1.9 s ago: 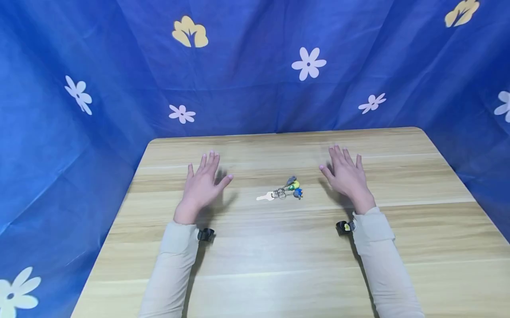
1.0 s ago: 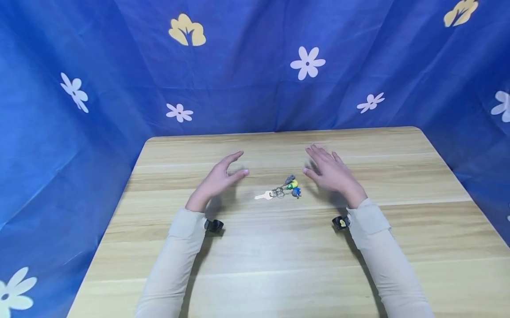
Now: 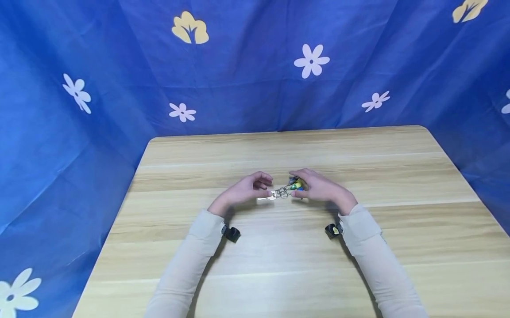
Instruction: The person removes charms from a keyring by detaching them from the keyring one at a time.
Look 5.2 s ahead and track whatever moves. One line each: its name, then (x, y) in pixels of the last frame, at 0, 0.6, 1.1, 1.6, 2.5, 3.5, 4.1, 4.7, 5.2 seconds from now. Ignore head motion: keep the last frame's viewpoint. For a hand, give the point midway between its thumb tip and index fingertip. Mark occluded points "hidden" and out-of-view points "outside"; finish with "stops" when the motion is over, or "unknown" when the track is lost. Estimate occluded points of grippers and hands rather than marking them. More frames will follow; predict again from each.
blue charm with small ring: (300, 190) (300, 190) (301, 189) (300, 188) hidden (290, 193) hidden hidden hidden
left hand: (258, 187) (263, 194) (265, 196) (263, 198) (263, 199) (264, 192) stops

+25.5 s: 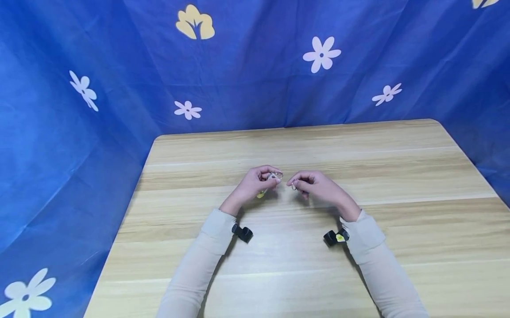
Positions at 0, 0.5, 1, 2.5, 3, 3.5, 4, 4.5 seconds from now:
keyring with key and green and gray charms: (269, 183) (271, 186) (278, 189) (283, 189) stops
blue charm with small ring: (308, 184) (306, 186) (306, 187) (324, 174) stops
right hand: (278, 184) (287, 178) (295, 176) (313, 166) (311, 163) (318, 158) (322, 154) (316, 151)

